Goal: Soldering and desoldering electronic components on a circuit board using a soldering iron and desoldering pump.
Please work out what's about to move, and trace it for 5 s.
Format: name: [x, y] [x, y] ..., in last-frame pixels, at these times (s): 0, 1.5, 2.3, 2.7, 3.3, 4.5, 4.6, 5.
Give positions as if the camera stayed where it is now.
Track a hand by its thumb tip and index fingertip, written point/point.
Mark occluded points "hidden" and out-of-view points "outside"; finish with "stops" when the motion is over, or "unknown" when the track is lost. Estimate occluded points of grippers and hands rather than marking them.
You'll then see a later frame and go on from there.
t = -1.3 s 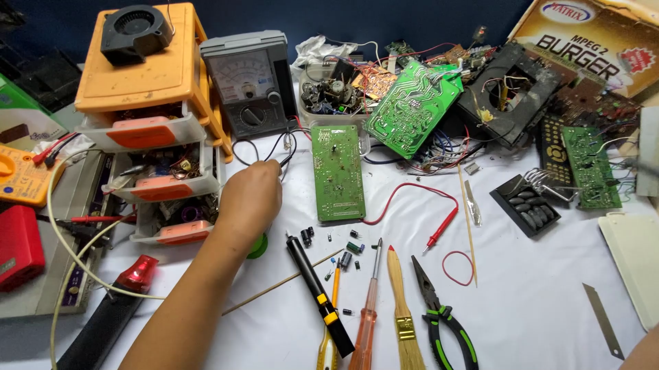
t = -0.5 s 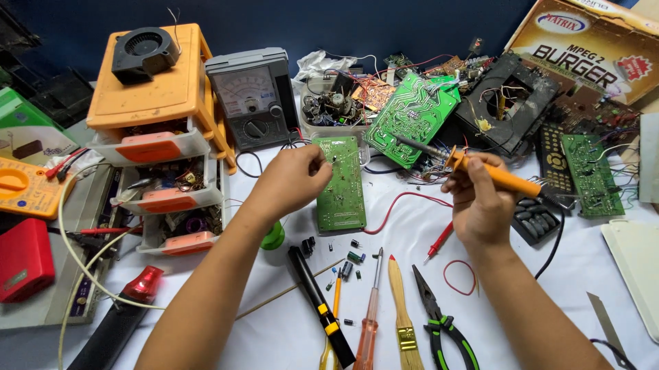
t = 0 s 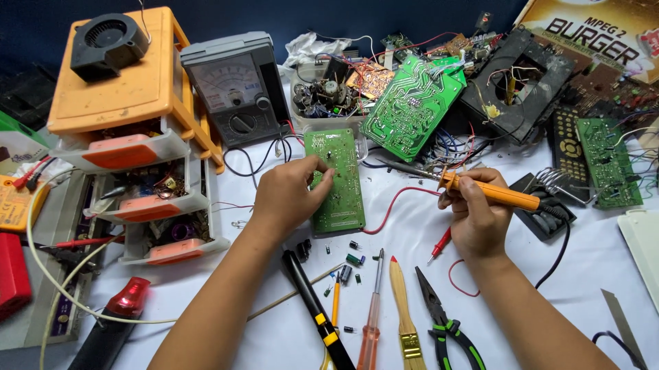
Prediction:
orange soldering iron: [458, 184] [428, 201] [426, 205] stops
thin solder wire: [333, 164] [344, 182] stops
left hand: [328, 175]/[323, 175] [331, 181]/[326, 184] [333, 183]/[331, 185] stops
right hand: [467, 178]/[464, 177] [431, 198]/[431, 196] [429, 202]/[427, 201] [428, 206]/[426, 203] [435, 202]/[433, 201] stops

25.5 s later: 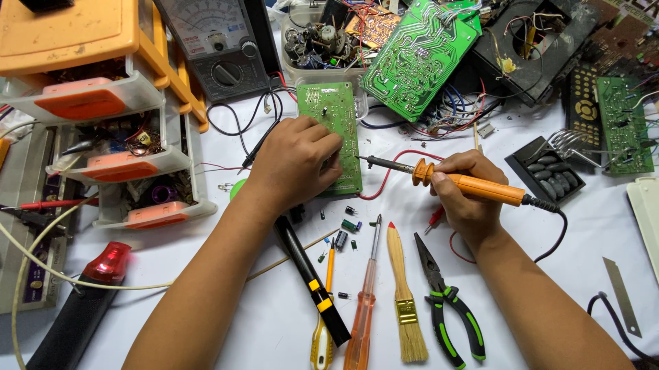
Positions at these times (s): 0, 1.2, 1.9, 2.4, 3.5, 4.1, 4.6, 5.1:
orange soldering iron: [436, 176] [458, 158] [460, 154] [462, 141] [428, 17] [432, 148] [429, 154] [443, 155]
thin solder wire: [348, 155] [289, 100] [281, 97] [286, 95] [284, 98] [291, 104] [298, 141] [309, 134]
left hand: [333, 155]/[332, 152] [284, 107]/[287, 106] [268, 104]/[276, 102] [274, 104]/[280, 103] [274, 106]/[282, 105] [287, 113]/[291, 115] [292, 150]/[293, 150] [300, 141]/[300, 141]
right hand: [439, 172]/[439, 171] [465, 150]/[462, 149] [467, 149]/[461, 148] [468, 133]/[465, 134] outside/[438, 10] [437, 138]/[432, 139] [436, 147]/[431, 146] [449, 149]/[444, 148]

